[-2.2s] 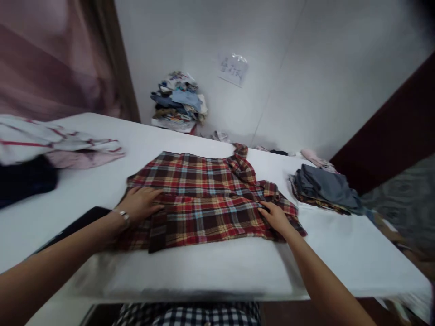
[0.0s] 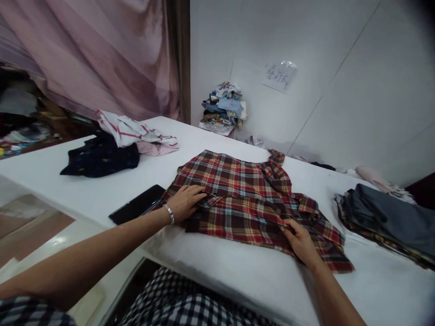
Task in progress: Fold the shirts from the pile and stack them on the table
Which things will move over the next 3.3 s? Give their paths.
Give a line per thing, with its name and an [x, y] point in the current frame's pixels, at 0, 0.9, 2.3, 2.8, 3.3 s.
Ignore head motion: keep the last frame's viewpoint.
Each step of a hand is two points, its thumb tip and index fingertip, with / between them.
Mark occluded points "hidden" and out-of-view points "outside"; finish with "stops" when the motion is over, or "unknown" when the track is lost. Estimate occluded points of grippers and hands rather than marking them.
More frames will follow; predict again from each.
red and brown plaid shirt: [246, 201] [240, 201] [234, 191] [229, 186] [235, 189]
left hand: [195, 205]/[208, 195] [195, 204]/[212, 199] [209, 183]/[209, 181] unknown
right hand: [282, 227]/[279, 225] [283, 229]/[277, 218] [277, 207]/[274, 200] [323, 214]/[324, 210] [350, 234]/[348, 236]

